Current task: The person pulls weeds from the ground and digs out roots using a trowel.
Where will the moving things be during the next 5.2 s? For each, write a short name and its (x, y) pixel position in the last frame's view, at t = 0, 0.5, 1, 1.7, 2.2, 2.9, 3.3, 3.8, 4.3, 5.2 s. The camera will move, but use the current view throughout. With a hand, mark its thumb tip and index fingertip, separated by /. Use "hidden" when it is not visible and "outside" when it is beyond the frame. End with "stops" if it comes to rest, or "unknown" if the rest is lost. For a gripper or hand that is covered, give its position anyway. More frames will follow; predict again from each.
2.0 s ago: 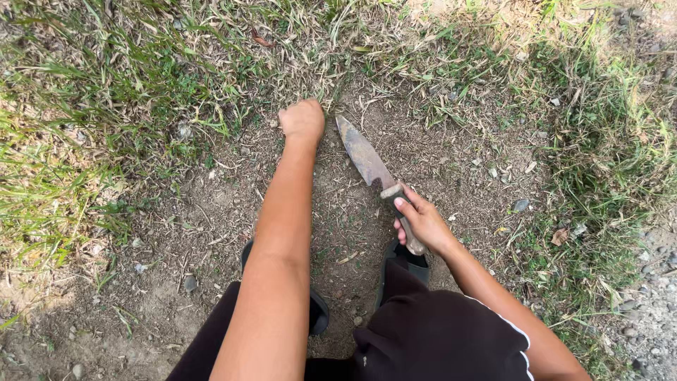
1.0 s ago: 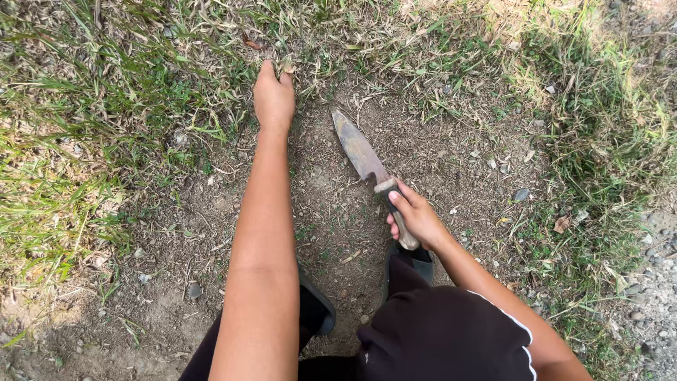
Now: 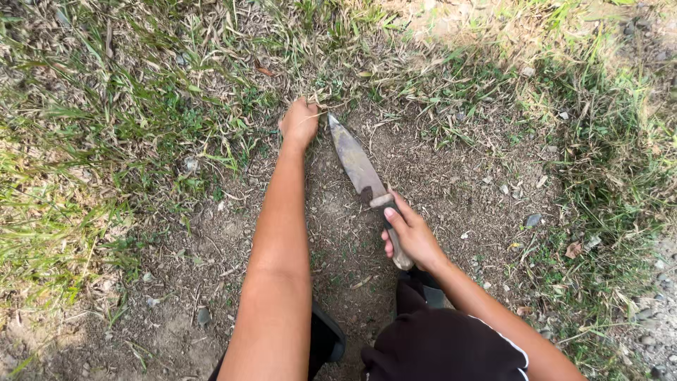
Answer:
knife-shaped metal trowel: (370, 188) (369, 171) (356, 155) (363, 167) (383, 121) (456, 163) (418, 168) (402, 171) (406, 181) (409, 175)
clump of dry grassy weeds: hidden hidden hidden (325, 53) (279, 114) (295, 13) hidden hidden hidden hidden
left hand: (311, 99)/(309, 97) (300, 91)/(308, 92) (310, 88)/(277, 61) (322, 63)/(318, 57) (273, 123)/(278, 126) (329, 70)/(312, 21) (407, 84)/(413, 57) (369, 80)/(371, 78) (388, 103)/(371, 89) (316, 91)/(322, 89)
right hand: (382, 206)/(383, 182) (385, 195)/(386, 174) (371, 171)/(366, 155) (375, 185)/(373, 168) (394, 143)/(405, 112) (465, 203)/(478, 179) (430, 194)/(434, 173) (412, 192)/(413, 174) (418, 200)/(420, 181) (417, 193)/(420, 173)

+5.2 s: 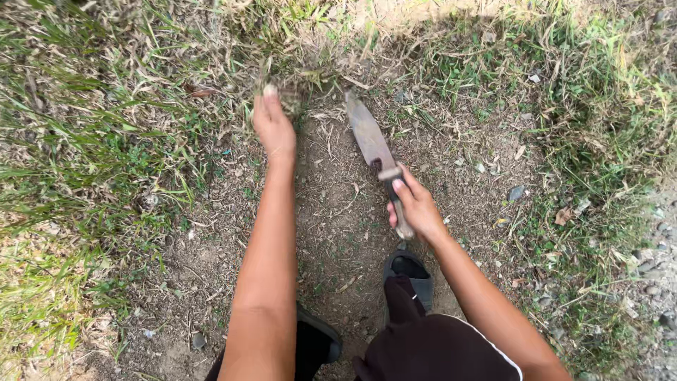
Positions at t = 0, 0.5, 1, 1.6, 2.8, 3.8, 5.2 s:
knife-shaped metal trowel: (382, 163) (366, 123) (369, 142) (348, 56) (398, 163) (419, 173) (414, 132)
left hand: (271, 92)/(279, 88) (318, 72)/(315, 73) (327, 78)/(323, 81) (282, 69)/(288, 78) (363, 117)/(356, 122) (352, 87)/(347, 71) (369, 74)/(369, 76)
right hand: (392, 180)/(394, 158) (377, 155)/(390, 129) (377, 155)/(380, 133) (375, 57)/(373, 40) (407, 180)/(411, 156) (436, 198)/(438, 176) (429, 169)/(441, 142)

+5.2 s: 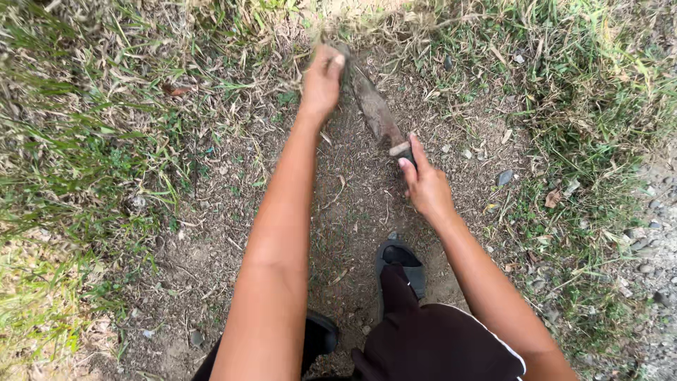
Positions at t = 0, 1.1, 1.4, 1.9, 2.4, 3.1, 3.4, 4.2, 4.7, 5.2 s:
knife-shaped metal trowel: (385, 127) (539, 119) (464, 128) (448, 112) (283, 202) (101, 303) (191, 286) (241, 276) (264, 263) (242, 266)
small green weed tuft: hidden hidden hidden hidden hidden hidden (89, 353) (89, 353) (97, 329) (108, 308)
left hand: (338, 66)/(338, 69) (332, 94)/(321, 68) (323, 98)/(315, 90) (276, 38)/(273, 55) outside (77, 374)/(75, 367) (118, 337)/(122, 328) (175, 257)/(153, 254) (177, 241)/(167, 240) (176, 230)/(173, 224)
right hand: (401, 165)/(412, 137) (526, 155)/(554, 135) (476, 163)/(497, 138) (458, 152)/(480, 132) (333, 221)/(320, 185) (149, 294)/(111, 277) (226, 272)/(191, 268) (256, 288)/(258, 265) (278, 280)/(276, 253) (261, 282)/(258, 254)

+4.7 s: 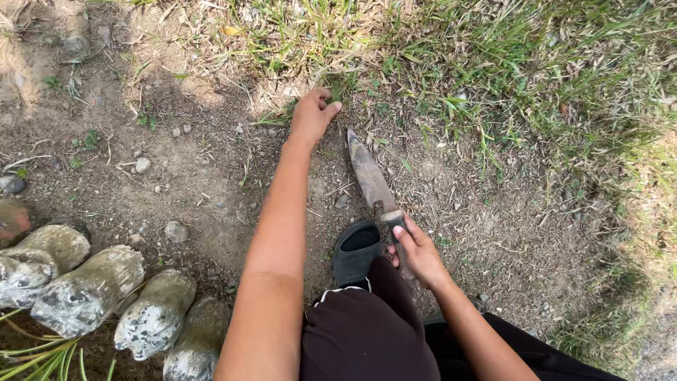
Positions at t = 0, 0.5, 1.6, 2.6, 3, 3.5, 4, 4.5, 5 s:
knife-shaped metal trowel: (383, 203) (365, 185) (370, 179) (376, 166) (374, 164) (378, 170) (396, 142) (379, 171) (391, 185)
small green weed tuft: (338, 87) (341, 86) (350, 86) (350, 88) (351, 91) (347, 87) (276, 63) hidden hidden
left hand: (337, 109)/(329, 97) (340, 103)/(335, 95) (350, 105)/(347, 74) (335, 99)/(342, 89) (344, 99)/(345, 90) (346, 96)/(340, 94) (279, 67)/(278, 62) (344, 95)/(346, 90) (303, 36)/(306, 40)
right hand: (390, 225)/(391, 208) (378, 211)/(381, 193) (381, 207)/(382, 192) (386, 189)/(381, 183) (382, 180)/(377, 175) (386, 186)/(384, 182) (410, 166)/(424, 150) (391, 192)/(386, 190) (401, 207)/(393, 208)

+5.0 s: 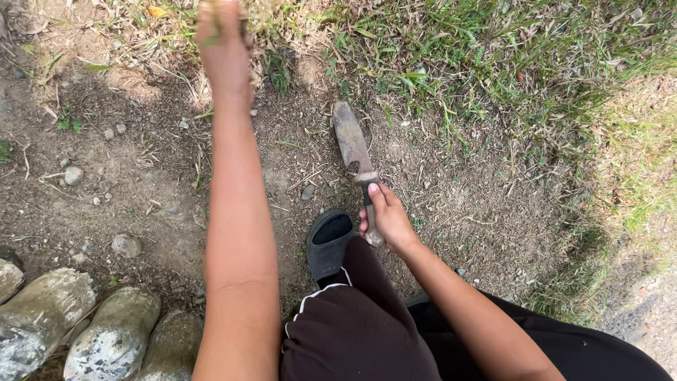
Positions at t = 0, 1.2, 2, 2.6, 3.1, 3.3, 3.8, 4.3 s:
knife-shaped metal trowel: (361, 168) (371, 188) (368, 177) (371, 184) (356, 151) (377, 204) (371, 179) (362, 161)
leafy green weed clump: hidden (373, 74) (382, 97) (361, 89) (315, 8) (324, 3) hidden hidden
long-bladed grass weed clump: hidden hidden hidden hidden hidden hidden (360, 86) (364, 71)
left hand: (242, 7)/(247, 12) (302, 53)/(306, 77) (363, 108)/(369, 103) (348, 73)/(344, 78) outside/(319, 5) (345, 23)/(329, 15) (341, 98)/(346, 86) (351, 87)/(346, 73)
right hand: (373, 191)/(366, 191) (377, 209)/(373, 208) (377, 202)/(368, 203) (376, 209)/(375, 212) (364, 177)/(361, 180) (385, 228)/(376, 226) (378, 207)/(368, 208) (369, 183)/(360, 186)

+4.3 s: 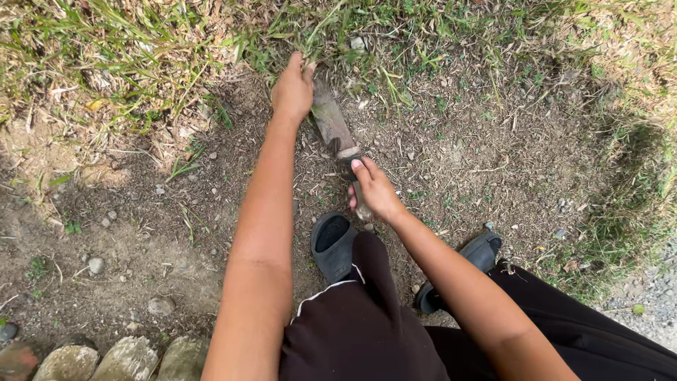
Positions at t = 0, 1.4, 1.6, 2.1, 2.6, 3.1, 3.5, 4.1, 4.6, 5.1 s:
knife-shaped metal trowel: (343, 148) (373, 161) (392, 179) (376, 178) (367, 165) (343, 142) (355, 164) (395, 137) (377, 154) (372, 156)
long-bladed grass weed clump: (317, 51) (334, 75) (334, 69) (345, 83) (337, 75) (207, 31) hidden hidden hidden hidden
left hand: (310, 74)/(302, 61) (315, 96)/(323, 73) (318, 100)/(318, 71) (324, 106)/(316, 104) (325, 98)/(319, 99) (222, 26)/(225, 35) (282, 87)/(290, 71) (290, 63)/(292, 63) (307, 55)/(290, 30) (328, 79)/(341, 62)
right hand: (356, 169)/(351, 172) (387, 184)/(383, 189) (402, 196)/(397, 200) (392, 198)/(385, 203) (375, 185)/(377, 188) (357, 163)/(355, 167) (365, 179)/(360, 179) (401, 159)/(398, 158) (391, 172)/(384, 169) (382, 174)/(374, 172)

